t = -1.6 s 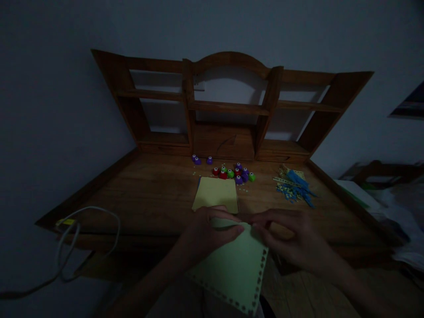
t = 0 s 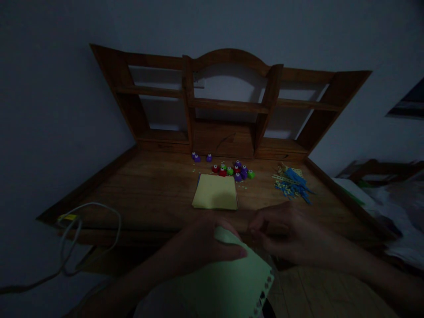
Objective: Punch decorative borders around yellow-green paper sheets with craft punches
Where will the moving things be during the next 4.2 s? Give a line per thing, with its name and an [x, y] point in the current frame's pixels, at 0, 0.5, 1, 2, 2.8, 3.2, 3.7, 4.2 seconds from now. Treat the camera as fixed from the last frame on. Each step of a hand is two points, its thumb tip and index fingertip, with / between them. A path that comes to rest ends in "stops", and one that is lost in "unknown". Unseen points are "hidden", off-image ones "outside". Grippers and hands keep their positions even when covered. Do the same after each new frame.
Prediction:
light green paper sheet with punched border: [225, 278] [224, 283] [223, 286] [224, 279] [220, 272] [220, 264] [220, 269] [219, 271]
left hand: [246, 253]/[242, 248] [246, 257]/[243, 253] [247, 258]/[243, 254] [246, 254]/[243, 250] [238, 238]/[233, 236] [237, 234]/[231, 231] [239, 240]/[240, 238] [238, 242]/[238, 239]
right hand: [261, 239]/[254, 242] [259, 256]/[249, 257] [259, 258]/[250, 261] [260, 252]/[250, 252] unknown

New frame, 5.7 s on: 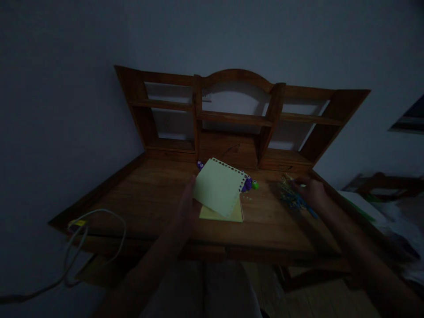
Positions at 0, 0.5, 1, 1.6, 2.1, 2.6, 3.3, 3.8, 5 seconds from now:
light green paper sheet with punched border: [219, 187] [220, 182] [221, 177] [232, 179] [227, 201] [260, 174] [220, 201] stops

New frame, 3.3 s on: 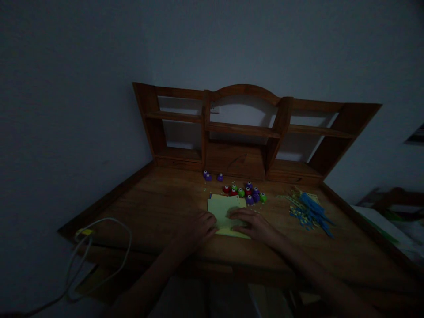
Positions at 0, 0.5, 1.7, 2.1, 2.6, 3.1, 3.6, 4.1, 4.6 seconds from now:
left hand: [216, 230]/[217, 228] [222, 225]/[219, 225] [224, 226]/[220, 227] [222, 227]/[219, 222] [228, 228]/[220, 219] [228, 227]/[219, 220] [227, 230]/[220, 218] [212, 233]/[218, 218] [210, 234]/[219, 220]
right hand: [237, 230]/[230, 218] [234, 233]/[234, 226] [232, 225]/[234, 224] [232, 225]/[234, 223] [232, 225]/[234, 222] [234, 225]/[233, 218] [237, 228]/[238, 217] [246, 226]/[245, 216] [251, 227]/[245, 217]

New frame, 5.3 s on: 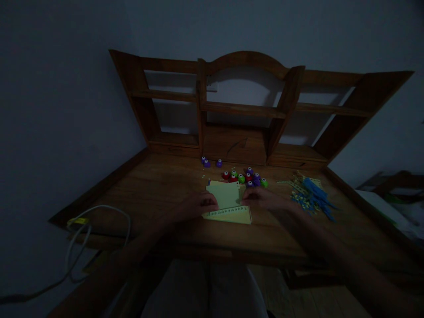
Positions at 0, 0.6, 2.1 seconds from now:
left hand: [217, 208]/[216, 209] [219, 213]/[215, 213] [219, 215]/[227, 215]
right hand: [244, 204]/[244, 205] [238, 212]/[239, 210] [238, 211]/[238, 209]

